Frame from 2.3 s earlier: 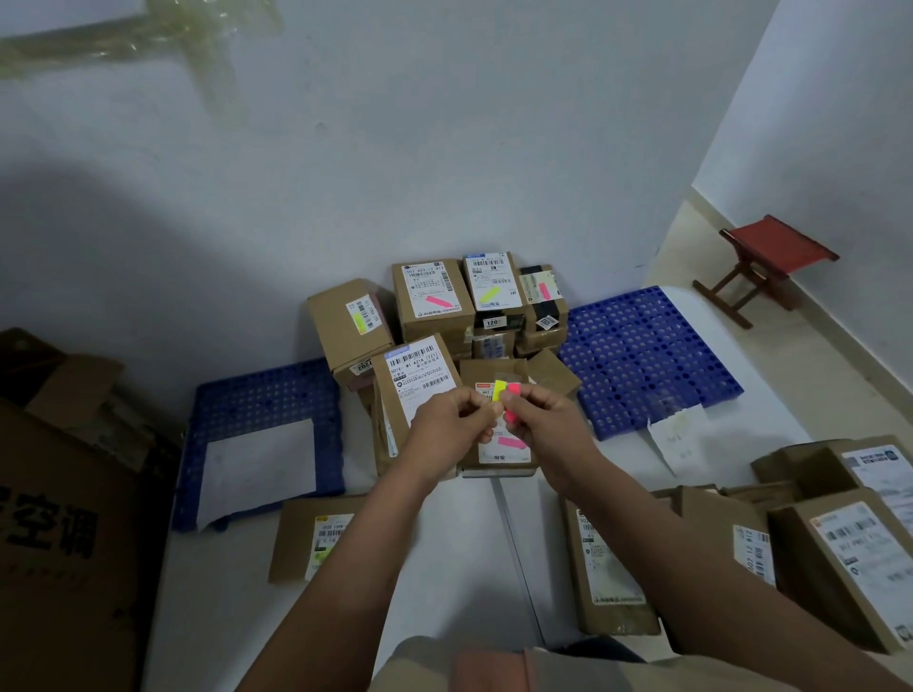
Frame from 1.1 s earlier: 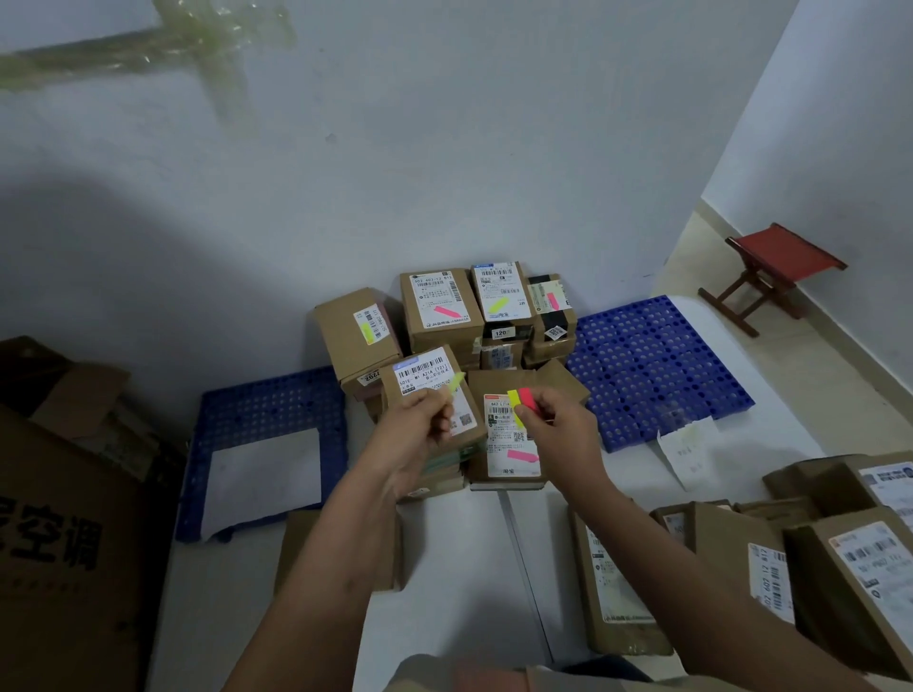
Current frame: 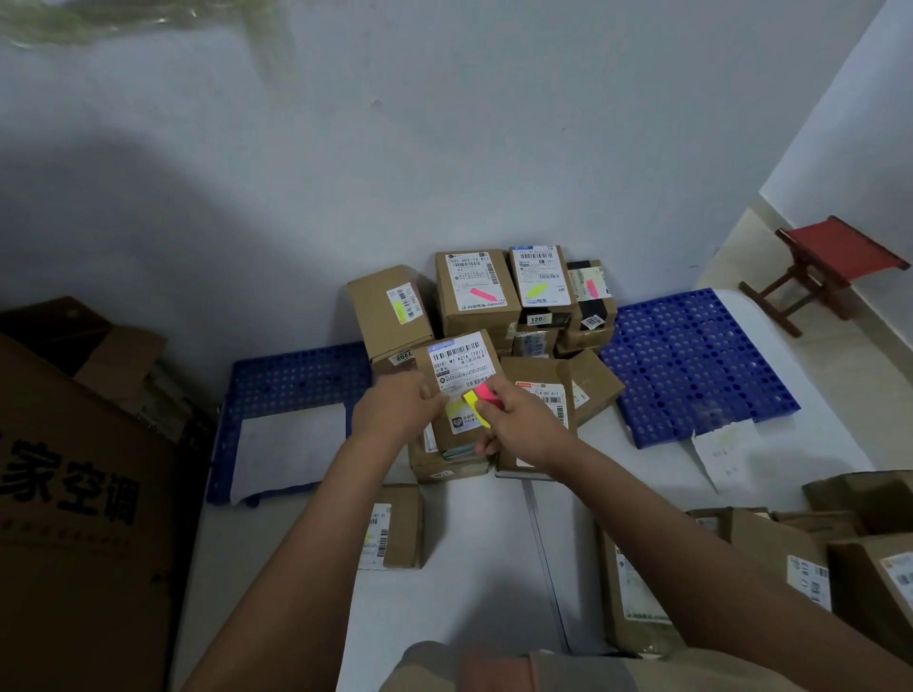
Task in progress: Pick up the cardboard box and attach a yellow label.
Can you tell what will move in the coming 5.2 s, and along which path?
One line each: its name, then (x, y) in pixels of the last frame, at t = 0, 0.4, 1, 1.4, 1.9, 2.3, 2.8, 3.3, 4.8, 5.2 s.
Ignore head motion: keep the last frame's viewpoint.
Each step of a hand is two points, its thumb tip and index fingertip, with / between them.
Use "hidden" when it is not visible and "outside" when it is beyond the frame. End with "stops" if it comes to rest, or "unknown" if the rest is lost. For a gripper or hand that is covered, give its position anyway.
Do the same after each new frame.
pad of yellow and pink sticky labels: (478, 399) (653, 416) (820, 571) (794, 556) (813, 537) (749, 485) (716, 426) (673, 395) (664, 358) (612, 388)
cardboard box with small barcode label: (778, 564) (778, 564) (787, 593) (771, 588) (696, 491) (637, 460) (637, 385) (592, 398) (593, 364) (575, 414)
left hand: (445, 392)/(425, 407) (568, 385)/(568, 393) (740, 580)/(719, 577) (751, 594)/(732, 594) (684, 544)/(671, 518) (623, 502)/(625, 467) (593, 396)/(596, 370) (567, 346)/(570, 336) (577, 372)/(564, 341) (513, 366)/(506, 341)
right hand: (476, 400)/(471, 394) (648, 415)/(638, 419) (818, 569)/(813, 563) (797, 559)/(778, 553) (791, 531)/(787, 526) (729, 482)/(710, 475) (698, 421)/(691, 421) (668, 390)/(655, 389) (657, 351)/(648, 350) (608, 384)/(601, 384)

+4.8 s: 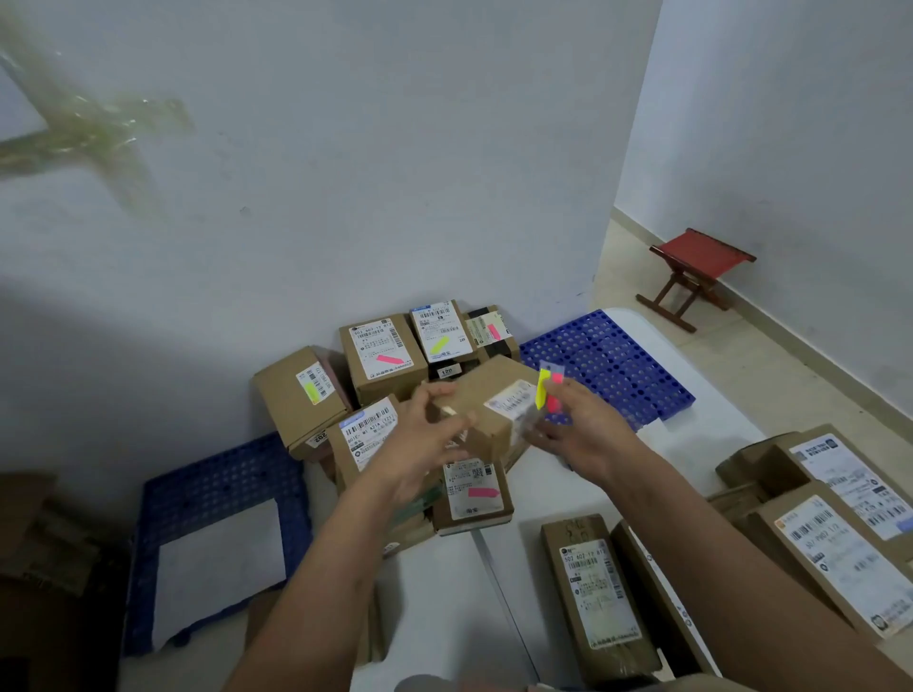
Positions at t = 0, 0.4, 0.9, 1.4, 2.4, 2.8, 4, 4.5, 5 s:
pad of yellow and pink sticky labels: (549, 388) (521, 423) (496, 422) (514, 432) (511, 452) (507, 444) (500, 439) (485, 438) (599, 499)
cardboard box with small barcode label: (492, 407) (497, 456) (464, 456) (462, 443) stops
yellow sticky label: hidden hidden hidden hidden hidden (499, 448) (473, 447) stops
left hand: (476, 418)/(462, 392) (421, 425)/(412, 403) (403, 486)/(418, 437) (503, 444)/(497, 443) (493, 450)/(497, 456) (488, 446)/(502, 459) (468, 453)/(475, 461) (459, 443)/(470, 469) (552, 521)/(559, 534)
right hand: (541, 384)/(535, 384) (516, 420)/(511, 421) (492, 419)/(482, 422) (510, 437)/(505, 436) (511, 452)/(503, 450) (506, 449)/(501, 442) (500, 439)/(496, 446) (487, 438)/(483, 447) (599, 497)/(588, 507)

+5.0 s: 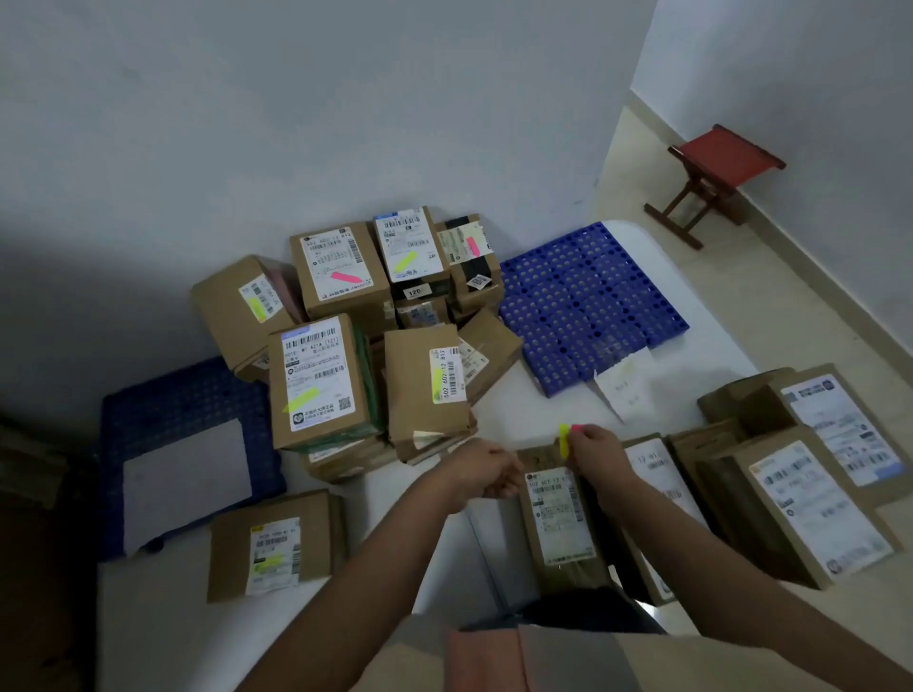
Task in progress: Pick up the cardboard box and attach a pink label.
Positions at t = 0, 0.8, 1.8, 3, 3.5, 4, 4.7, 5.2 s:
pad of yellow and pink sticky labels: (569, 435) (557, 513) (564, 524) (477, 547) (467, 528) (464, 521) (396, 545) (425, 589)
narrow taped cardboard box with handwriting: (559, 517) (535, 502) (510, 509) (430, 520) stops
pink sticky label: hidden hidden hidden hidden hidden (474, 513) (448, 537) (431, 551)
left hand: (516, 458)/(522, 472) (525, 535)/(506, 488) (490, 572)/(483, 520) (476, 551)/(479, 552) (469, 535)/(467, 530) (464, 527)/(462, 521) (396, 548)/(394, 556) (415, 592)/(441, 545)
right hand: (570, 433)/(558, 443) (557, 510)/(549, 508) (563, 525)/(555, 527) (479, 553)/(475, 543) (472, 534)/(477, 541) (484, 518)/(478, 527) (446, 537)/(456, 537) (431, 546)/(456, 538)

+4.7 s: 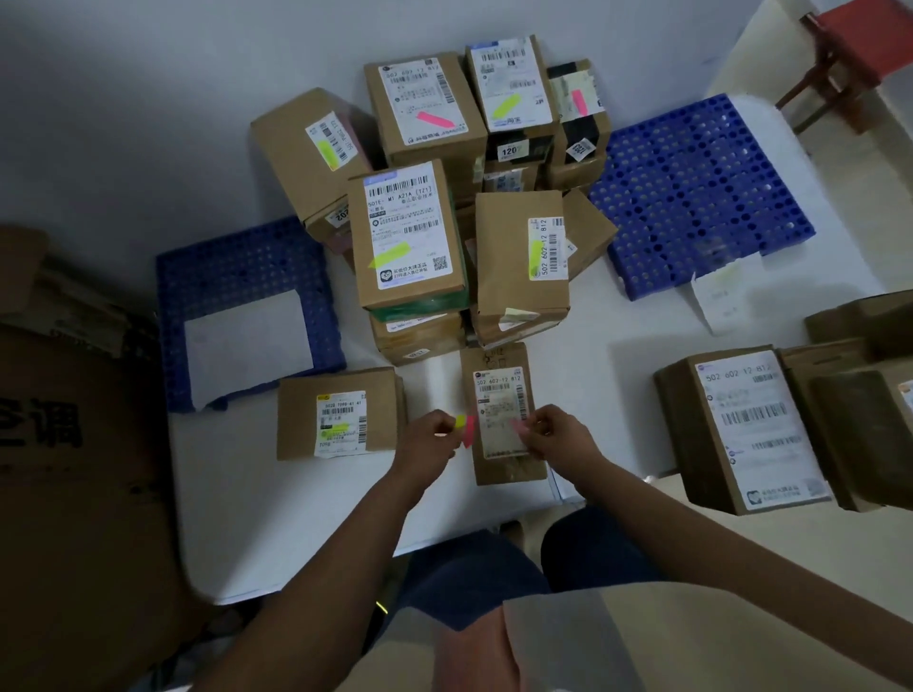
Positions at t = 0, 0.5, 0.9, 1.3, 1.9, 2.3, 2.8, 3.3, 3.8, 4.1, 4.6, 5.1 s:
pad of yellow and pink sticky labels: (465, 427) (491, 471) (471, 452) (451, 433) (624, 398) (671, 424) (594, 408) (573, 410) (607, 407) (614, 400) (616, 398) (590, 402)
narrow taped cardboard box with handwriting: (502, 412) (502, 412) (502, 412) (465, 420) (490, 427) stops
cardboard box with large white shipping label: (749, 429) (749, 429) (749, 429) (749, 429) (740, 426) (702, 428) (640, 415) (627, 420) (646, 435) stops
pink sticky label: (518, 425) (497, 437) (499, 436) (458, 446) stops
pink sticky label: hidden hidden hidden hidden hidden hidden hidden hidden hidden hidden (626, 396) (642, 425)
left hand: (465, 429)/(462, 437) (481, 472)/(508, 432) (475, 471)/(500, 428) (458, 431)/(450, 436) (614, 403)/(617, 402) (677, 424)/(675, 424) (596, 405)/(595, 406) (576, 408)/(577, 407) (607, 413)/(607, 412) (617, 407)/(613, 401) (616, 402)/(612, 399) (587, 403)/(585, 407)
right hand: (517, 425)/(526, 426) (497, 432)/(521, 429) (541, 430)/(549, 427) (494, 438)/(496, 423) (767, 400)/(770, 378) (748, 432)/(754, 409) (699, 461)/(685, 408) (664, 456)/(657, 404) (614, 416)/(616, 416) (621, 406)/(625, 416) (643, 397)/(633, 402) (656, 434)/(650, 438)

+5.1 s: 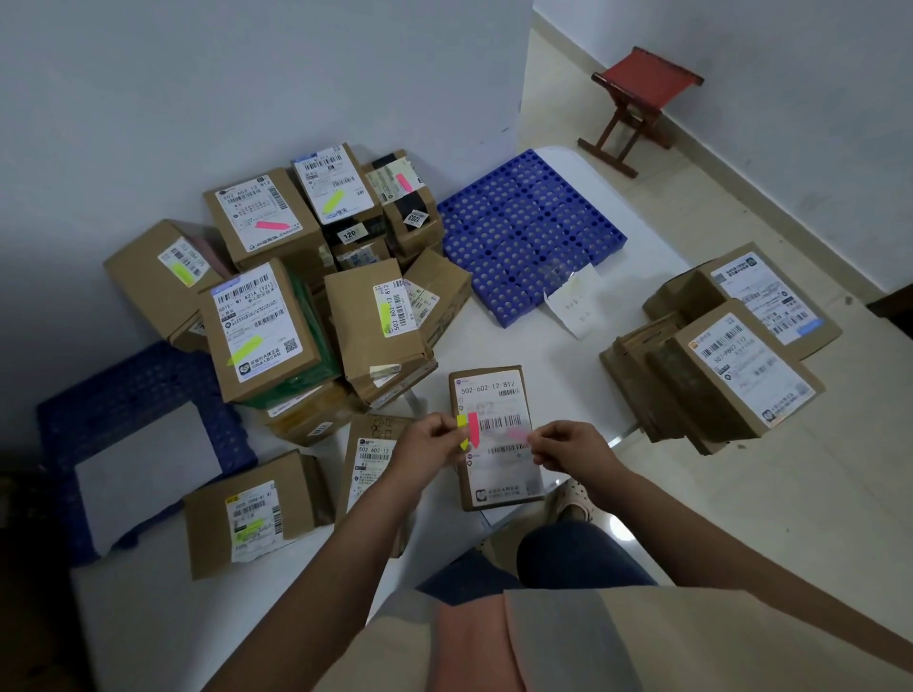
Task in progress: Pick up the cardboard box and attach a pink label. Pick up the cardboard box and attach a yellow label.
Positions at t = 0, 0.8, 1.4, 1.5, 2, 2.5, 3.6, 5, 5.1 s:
pad of yellow and pink sticky labels: (469, 428) (495, 511) (494, 452) (504, 431) (561, 372) (498, 339) (447, 395) (514, 364) (515, 365)
cardboard box with orange-logo shipping label: (743, 370) (743, 370) (743, 370) (743, 370) (706, 367) (554, 374) (499, 411) stops
pink sticky label: (519, 435) (510, 471) (513, 469) (513, 469) (513, 469) (513, 469) hidden hidden hidden
left hand: (468, 430)/(466, 434) (495, 509)/(496, 497) (490, 454)/(482, 453) (502, 433)/(491, 434) (555, 372)/(550, 375) (499, 338)/(506, 337) (450, 396)/(454, 395) (501, 372)/(497, 379) (496, 370)/(496, 381)
right hand: (531, 439)/(530, 445) (523, 461)/(524, 447) (537, 439)/(537, 432) (564, 404)/(556, 395) (691, 375)/(748, 315) (537, 364)/(594, 315) (539, 383)/(536, 380) (507, 358)/(498, 366) (507, 358)/(497, 368)

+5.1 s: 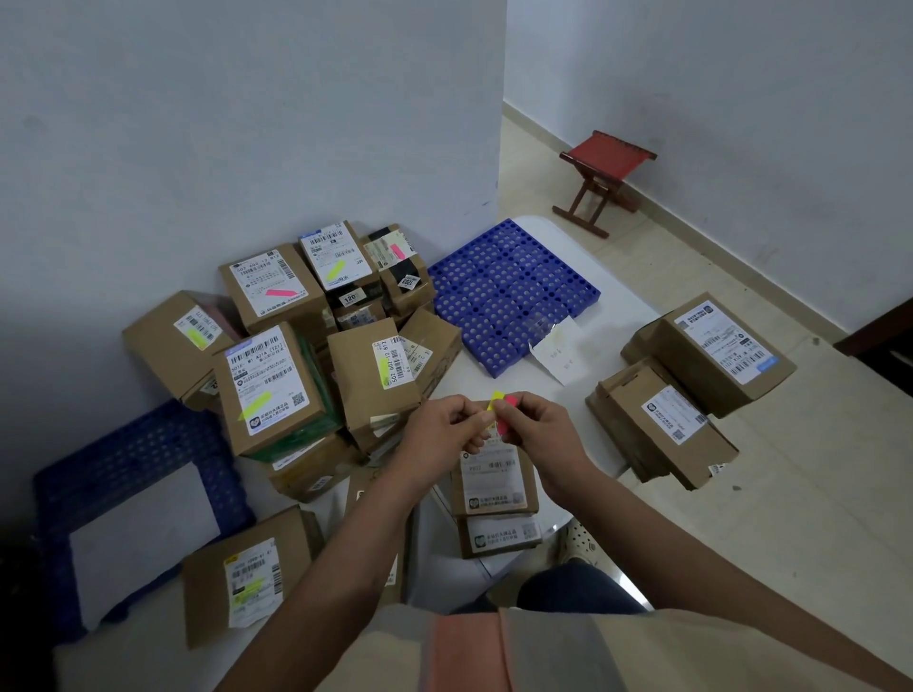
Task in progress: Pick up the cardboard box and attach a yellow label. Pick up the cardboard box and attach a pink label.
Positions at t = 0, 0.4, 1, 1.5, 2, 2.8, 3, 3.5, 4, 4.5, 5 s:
pad of yellow and pink sticky labels: (504, 408) (500, 408) (504, 404) (542, 410) (509, 463) (533, 421) (547, 415) (565, 406) (537, 374) (410, 347) (320, 342)
flat cardboard box with wraparound label: (669, 419) (669, 419) (669, 419) (669, 419) (669, 419) (669, 419) (669, 419) (686, 409) (675, 363) (522, 317) (392, 344)
yellow sticky label: hidden hidden (493, 411) (486, 453) (483, 486) stops
left hand: (487, 414)/(488, 424) (480, 411)/(485, 425) (485, 415)/(484, 419) (476, 460)/(464, 439) (469, 488)/(460, 465) (529, 427)/(533, 440) (542, 422)/(545, 433) (558, 410)/(561, 422) (532, 383)/(532, 360) (400, 324)/(420, 331) (331, 323)/(363, 336)
right hand: (497, 402)/(488, 412) (491, 411)/(488, 412) (494, 409)/(490, 411) (535, 412)/(536, 417) (506, 460)/(497, 467) (529, 420)/(518, 418) (605, 403)/(597, 401) (695, 446)/(731, 474) (684, 397)/(686, 394) (570, 332)/(549, 321) (492, 341)/(491, 318)

